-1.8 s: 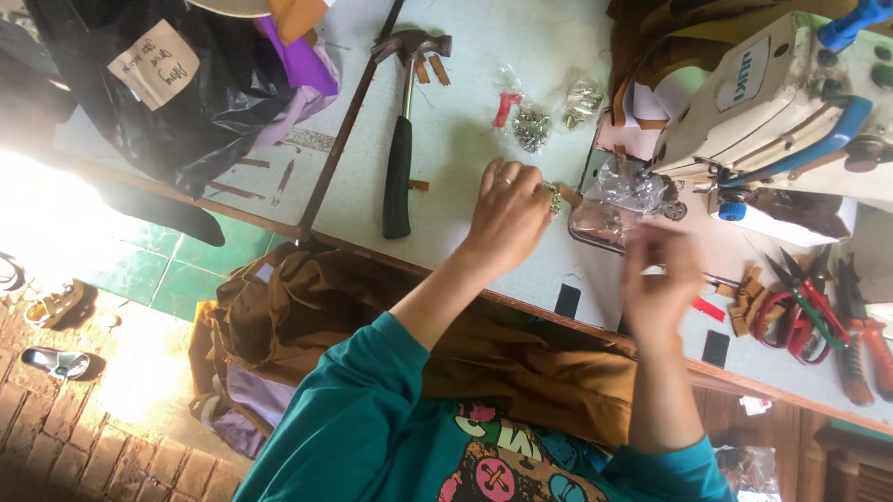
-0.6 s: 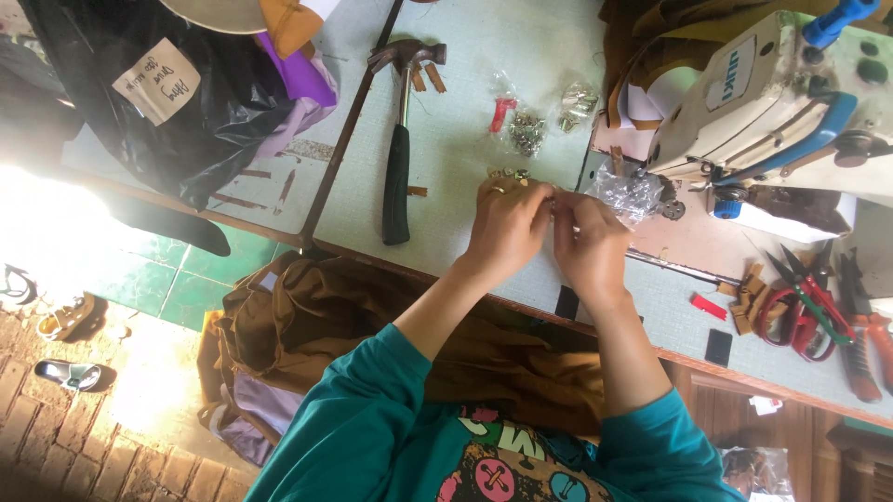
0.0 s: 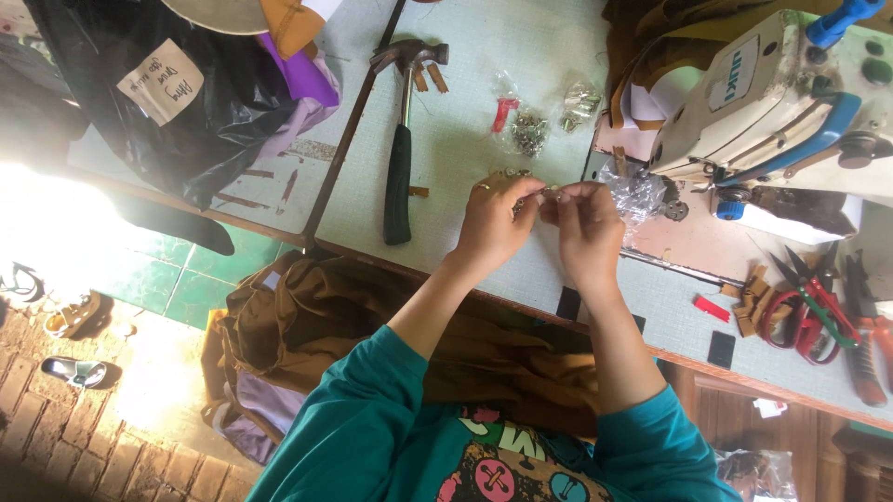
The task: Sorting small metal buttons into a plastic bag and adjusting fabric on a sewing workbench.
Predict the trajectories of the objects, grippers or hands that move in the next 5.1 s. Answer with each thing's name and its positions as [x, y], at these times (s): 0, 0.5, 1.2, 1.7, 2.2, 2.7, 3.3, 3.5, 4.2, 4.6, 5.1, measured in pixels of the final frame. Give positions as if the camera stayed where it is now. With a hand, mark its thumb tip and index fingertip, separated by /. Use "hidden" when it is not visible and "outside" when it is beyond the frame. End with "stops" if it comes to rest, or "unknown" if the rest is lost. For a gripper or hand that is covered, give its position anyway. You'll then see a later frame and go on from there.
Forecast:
clear plastic bag for buttons: [631, 197] [620, 195] [641, 195] [633, 222] [627, 245] [622, 204] [578, 121] [566, 133] stops
left hand: [537, 198]/[543, 187] [592, 166]/[597, 163] [635, 168]/[639, 155] [616, 203]/[622, 203] [603, 240]/[608, 238] [614, 221]/[612, 210] [573, 152]/[579, 144] [543, 171]/[553, 169] [529, 209]/[541, 199] [515, 204]/[529, 199] [534, 194]/[551, 181]
right hand: [566, 196]/[562, 194] [666, 213]/[663, 210] [661, 215]/[656, 212] [669, 224]/[667, 224] [666, 223]/[663, 226] [644, 215]/[640, 220] [595, 153]/[588, 144] [586, 150]/[581, 152] [595, 211]/[592, 203] [592, 214]/[592, 209] [570, 193]/[562, 200]

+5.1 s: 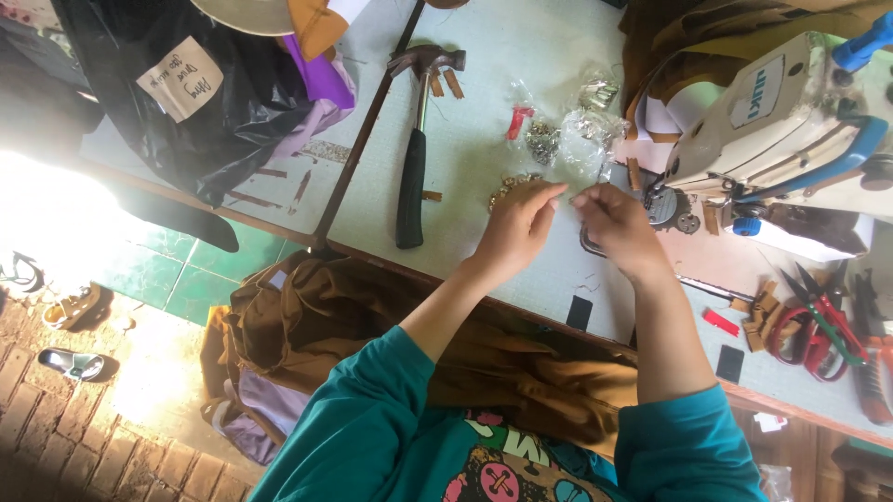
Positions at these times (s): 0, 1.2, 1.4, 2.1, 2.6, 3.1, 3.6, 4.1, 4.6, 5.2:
clear plastic bag for buttons: [587, 142] [593, 139] [594, 136] [605, 175] [608, 180] stops
left hand: [550, 201]/[567, 189] [565, 168]/[572, 138] [576, 153]/[573, 152] [544, 189]/[553, 192] [568, 200]/[559, 199] [552, 189]/[564, 191] [592, 185]/[600, 184] [592, 175]/[605, 167] [534, 187]/[548, 190] [519, 225]/[527, 215]
right hand: [585, 202]/[576, 208] [587, 180]/[589, 184] [605, 162]/[603, 171] [617, 194]/[613, 185] [618, 202]/[623, 179] [616, 207]/[617, 188] [618, 197]/[620, 177] [616, 195]/[619, 173] [602, 210]/[599, 204] [554, 225]/[552, 219]

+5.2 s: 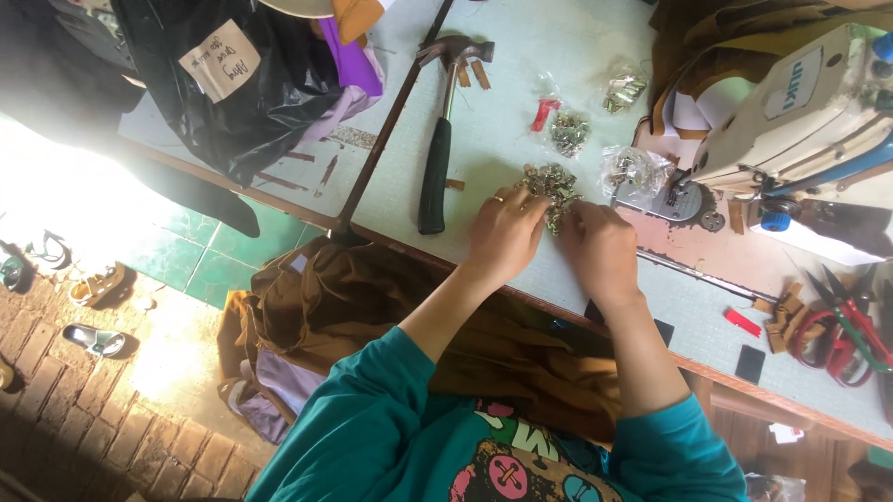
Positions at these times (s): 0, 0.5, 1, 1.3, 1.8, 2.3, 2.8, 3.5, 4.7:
small metal button: hidden [576, 206] [581, 207] [580, 203] [580, 210] [588, 208] [587, 208] [589, 209] [607, 225]
left hand: [539, 216]/[547, 206] [550, 211]/[570, 199] [572, 210]/[580, 204] [575, 210]/[578, 196] [570, 204]/[579, 202] [574, 208]/[587, 196] [579, 213]/[586, 202] [575, 215]/[583, 209] [596, 229]/[605, 223]
right hand: [574, 218]/[571, 212] [579, 214]/[578, 207] [578, 215]/[582, 206] [575, 216]/[581, 208] [580, 214]/[581, 210] [594, 212]/[593, 206] [590, 211]/[606, 186] [600, 209]/[616, 185] [617, 223]/[614, 231]

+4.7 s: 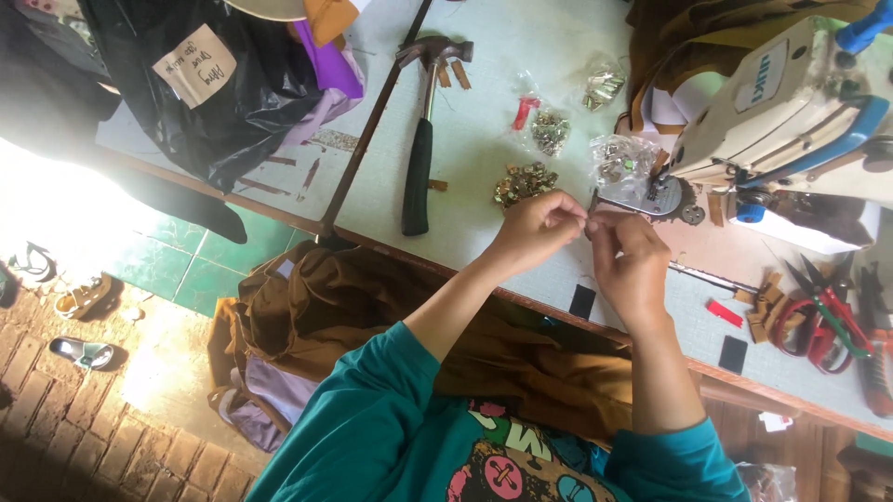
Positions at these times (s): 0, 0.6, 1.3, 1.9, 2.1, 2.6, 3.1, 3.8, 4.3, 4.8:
left hand: [577, 225]/[586, 219] [597, 205]/[599, 211] [588, 167]/[601, 165] [534, 181]/[547, 170] [523, 176]/[539, 165] [573, 212]/[586, 214] [568, 221]/[578, 228] [568, 215]/[569, 213] [538, 98]/[539, 107] [551, 182]/[561, 188]
right hand: [597, 218]/[595, 227] [625, 225]/[624, 221] [630, 182]/[626, 186] [587, 205]/[587, 206] [564, 199]/[572, 192] [622, 204]/[630, 201] [629, 181]/[625, 183] [629, 205]/[631, 196] [637, 208]/[638, 191] [632, 208]/[632, 195]

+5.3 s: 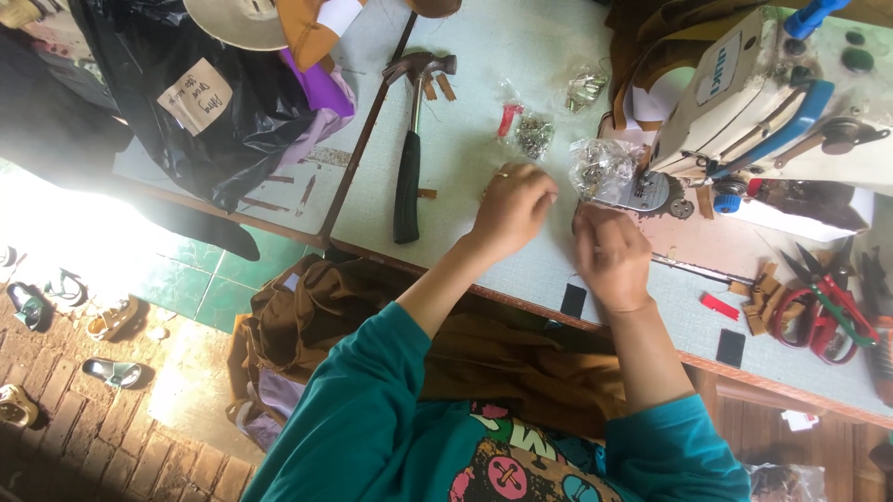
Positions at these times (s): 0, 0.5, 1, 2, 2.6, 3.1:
left hand: [546, 195]/[551, 195] [563, 213]/[566, 207] [555, 203]/[553, 197] [590, 171]/[597, 166] [532, 150]/[550, 143] [501, 183]/[517, 176]
right hand: [583, 214]/[584, 214] [565, 220]/[578, 207] [562, 218]/[574, 210] [612, 176]/[622, 170] [599, 180]/[607, 159] [515, 226]/[537, 211]

